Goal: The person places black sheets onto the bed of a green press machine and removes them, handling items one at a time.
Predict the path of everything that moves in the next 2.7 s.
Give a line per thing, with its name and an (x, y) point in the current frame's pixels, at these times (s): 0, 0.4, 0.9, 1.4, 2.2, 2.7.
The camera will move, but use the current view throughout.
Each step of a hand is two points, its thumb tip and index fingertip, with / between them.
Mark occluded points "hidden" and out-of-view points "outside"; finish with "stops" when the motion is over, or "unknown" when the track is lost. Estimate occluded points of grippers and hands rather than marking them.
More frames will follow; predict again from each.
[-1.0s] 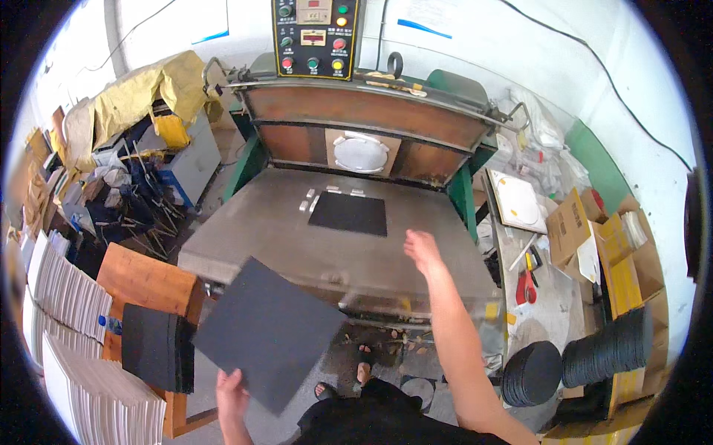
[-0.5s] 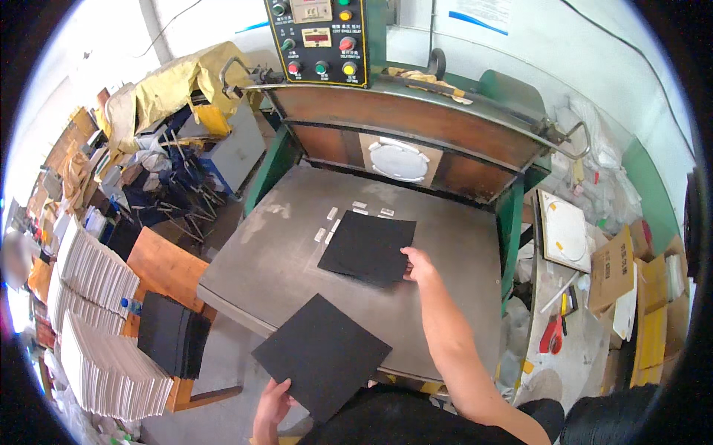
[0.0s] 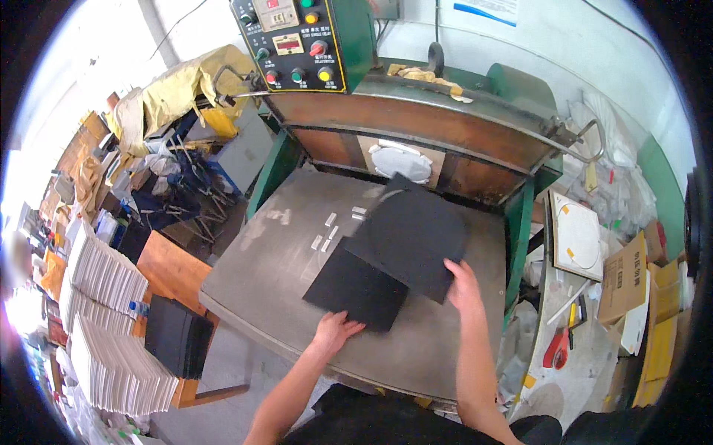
black square sheet: (354, 289) (370, 256) (364, 255) (395, 303) hidden hidden
black sheet with die-cut disc: (410, 236) (464, 352) (458, 386) (473, 442) outside outside
black offcut frame: hidden hidden hidden (471, 375) outside hidden
left hand: (345, 313)/(346, 311) (367, 289)/(357, 279) (415, 276)/(413, 258) (442, 409)/(453, 390) (524, 443)/(527, 437) (443, 423)/(445, 417)
right hand: (450, 263)/(446, 254) (492, 383)/(494, 372) (459, 438)/(471, 425) outside outside outside

